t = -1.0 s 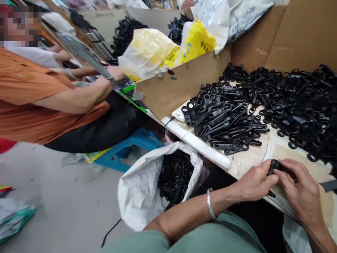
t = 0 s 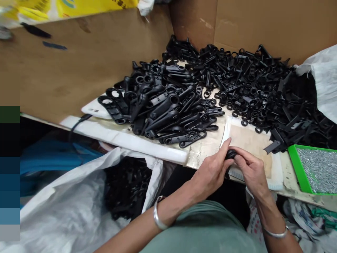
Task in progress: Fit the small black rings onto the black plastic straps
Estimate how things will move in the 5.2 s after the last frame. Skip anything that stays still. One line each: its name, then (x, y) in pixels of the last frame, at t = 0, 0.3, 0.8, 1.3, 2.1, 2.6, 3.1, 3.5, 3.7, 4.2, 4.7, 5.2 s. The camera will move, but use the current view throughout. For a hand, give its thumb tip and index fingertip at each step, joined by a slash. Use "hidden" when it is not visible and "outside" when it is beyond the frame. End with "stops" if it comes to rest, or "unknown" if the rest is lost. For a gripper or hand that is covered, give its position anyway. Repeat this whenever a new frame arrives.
black plastic strap: hidden hidden hidden hidden hidden hidden (243, 128) (242, 149) (242, 148) (240, 148) hidden hidden
small black ring: hidden hidden hidden hidden (265, 134) (260, 151) (266, 145) (249, 139) (249, 139) (247, 145) hidden hidden
left hand: (232, 160)/(230, 139) (229, 156)/(234, 145) (178, 112)/(192, 104) (186, 114)/(189, 105) (240, 101)/(242, 107) (247, 103)/(253, 102) (255, 120)/(257, 113) (253, 151)/(259, 140) (249, 152)/(259, 141) (248, 155)/(250, 140) (212, 141)/(224, 125) (190, 133)/(197, 119)
right hand: (233, 154)/(227, 149) (231, 154)/(225, 150) (271, 142)/(273, 139) (293, 103)/(298, 92) (266, 136)/(264, 128) (260, 156)/(257, 151) (266, 150)/(267, 142) (252, 143)/(250, 134) (251, 143)/(248, 134) (256, 152)/(252, 143) (237, 130)/(231, 129) (237, 88)/(234, 88)

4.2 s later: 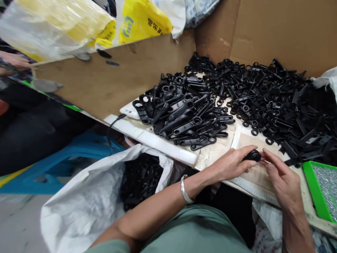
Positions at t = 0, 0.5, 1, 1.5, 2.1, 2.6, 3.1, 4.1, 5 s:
black plastic strap: hidden hidden hidden (240, 161) (233, 155) (233, 154) (234, 155) (242, 157) hidden
small black ring: hidden hidden hidden hidden (256, 135) (251, 148) (240, 148) (246, 155) hidden
left hand: (256, 165)/(259, 150) (221, 147)/(234, 133) (201, 137)/(208, 125) (238, 162)/(239, 145) (238, 163)/(239, 146) (237, 165)/(239, 144) (241, 167)/(245, 146) (240, 163)/(247, 155) (197, 123)/(204, 114)
right hand: (264, 163)/(261, 153) (246, 139)/(240, 137) (249, 98)/(245, 98) (252, 159)/(245, 159) (254, 134)/(251, 133) (251, 150)/(246, 148) (240, 151)/(237, 146) (243, 159)/(243, 154) (270, 143)/(268, 138)

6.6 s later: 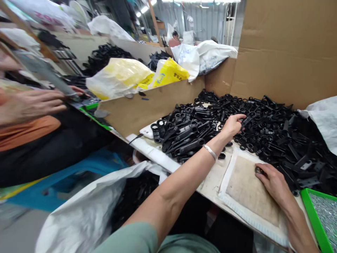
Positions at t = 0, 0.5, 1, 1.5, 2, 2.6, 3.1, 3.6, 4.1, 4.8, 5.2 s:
black plastic strap: (246, 122) (246, 158) (243, 167) (245, 171) (236, 175) (236, 177) hidden hidden hidden hidden hidden
small black ring: (259, 171) (253, 164) (253, 163) (252, 168) (244, 172) hidden hidden hidden hidden hidden hidden
left hand: (240, 127)/(246, 117) (250, 161)/(253, 154) (248, 180)/(253, 158) (245, 182)/(254, 163) (240, 180)/(248, 171) (230, 179)/(238, 166) (197, 141)/(199, 134) (200, 141)/(202, 134) (198, 145)/(201, 137) (196, 148)/(203, 138) (196, 148)/(203, 139)
right hand: (258, 172)/(255, 167) (250, 168)/(249, 159) (254, 170)/(255, 161) (251, 175)/(251, 162) (252, 177)/(253, 167) (239, 175)/(235, 168) (291, 185)/(283, 167) (289, 167)/(284, 154) (293, 164)/(290, 153) (261, 159)/(260, 147) (249, 147)/(249, 140)

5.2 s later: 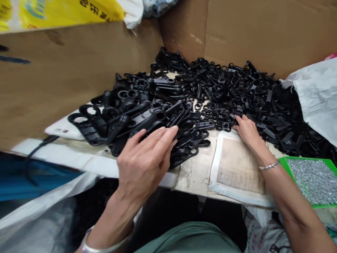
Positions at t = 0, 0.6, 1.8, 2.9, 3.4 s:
left hand: (170, 143)/(179, 129) (172, 141)/(177, 129) (179, 155)/(187, 141) (214, 174)/(216, 158) (219, 178)/(220, 163)
right hand: (234, 126)/(234, 119) (258, 125)/(258, 116) (230, 129)/(222, 121) (279, 137)/(276, 133) (276, 135)/(274, 132)

